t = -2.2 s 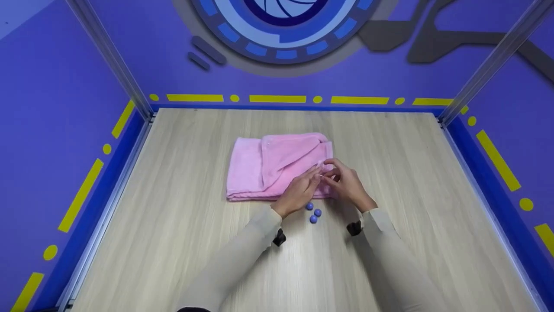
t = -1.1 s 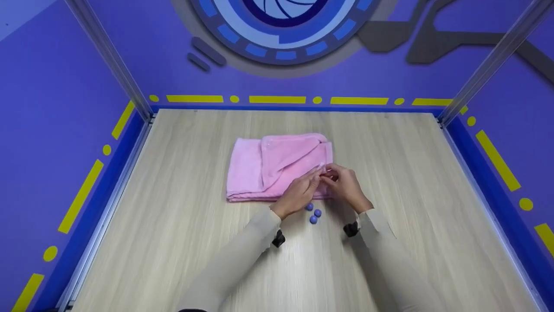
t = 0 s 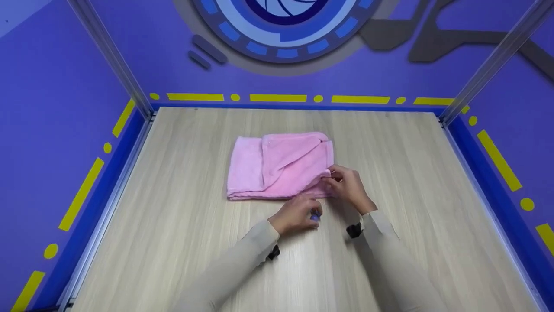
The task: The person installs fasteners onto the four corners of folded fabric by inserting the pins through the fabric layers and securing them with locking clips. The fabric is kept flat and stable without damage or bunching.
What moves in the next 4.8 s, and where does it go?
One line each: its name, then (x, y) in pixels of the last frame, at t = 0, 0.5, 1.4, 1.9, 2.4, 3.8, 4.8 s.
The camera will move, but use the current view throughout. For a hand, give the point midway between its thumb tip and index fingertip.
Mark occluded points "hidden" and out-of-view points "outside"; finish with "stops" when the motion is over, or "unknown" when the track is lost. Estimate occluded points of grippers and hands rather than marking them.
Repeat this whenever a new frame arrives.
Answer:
blue round fastener cap: (314, 218) (315, 218) (310, 189) (308, 173) (310, 173) stops
left hand: (322, 223) (320, 222) (315, 185) (315, 175) stops

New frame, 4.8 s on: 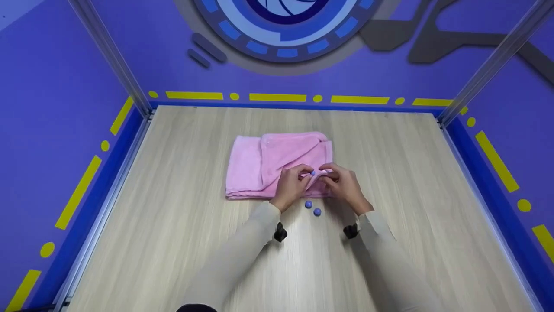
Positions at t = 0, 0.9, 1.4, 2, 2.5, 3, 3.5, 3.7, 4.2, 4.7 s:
left hand: (316, 176) (321, 179) (320, 188) (316, 177) (296, 148) (277, 145) (271, 148) (271, 150) stops
right hand: (323, 177) (322, 179) (323, 179) (328, 170) (334, 170) (332, 174) (334, 176) (334, 177) (336, 177) (344, 175)

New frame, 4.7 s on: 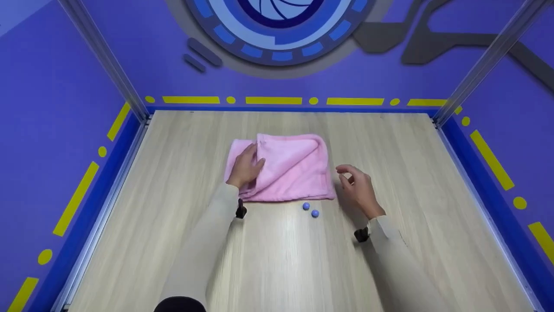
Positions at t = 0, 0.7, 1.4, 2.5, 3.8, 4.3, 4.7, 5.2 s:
left hand: (264, 154) (256, 164) (250, 170) (250, 171) (272, 172) (306, 188) (321, 198) (326, 206)
right hand: (340, 176) (345, 178) (344, 179) (351, 175) (360, 175) (363, 175) stops

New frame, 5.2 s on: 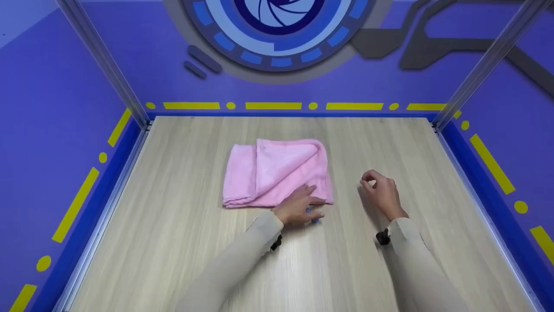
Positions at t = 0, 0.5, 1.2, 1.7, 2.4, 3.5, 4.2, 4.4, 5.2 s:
left hand: (326, 211) (326, 212) (327, 207) (328, 196) (319, 188) stops
right hand: (365, 184) (364, 186) (361, 186) (353, 187) (339, 187) (325, 177) (321, 176) stops

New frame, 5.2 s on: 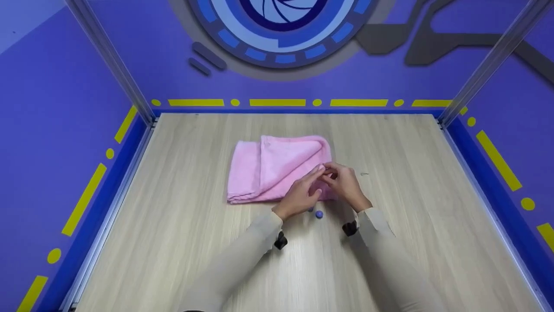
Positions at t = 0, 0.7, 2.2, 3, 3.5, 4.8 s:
blue round fastener cap: (310, 208) (310, 208) (309, 202) (305, 170) stops
left hand: (325, 182) (320, 186) (319, 206) (311, 171) (315, 173) (315, 175)

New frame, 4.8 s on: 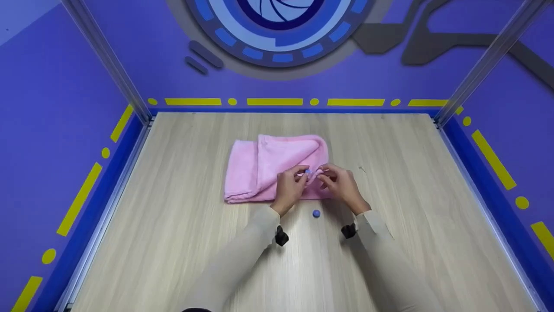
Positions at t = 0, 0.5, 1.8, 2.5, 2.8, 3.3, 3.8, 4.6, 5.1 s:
left hand: (312, 174) (312, 174) (315, 175) (318, 179) (317, 187) (317, 187) (312, 174) (277, 145) (268, 147)
right hand: (321, 178) (320, 178) (319, 176) (320, 178) (320, 178) (320, 178) (327, 168) (329, 173) (327, 177)

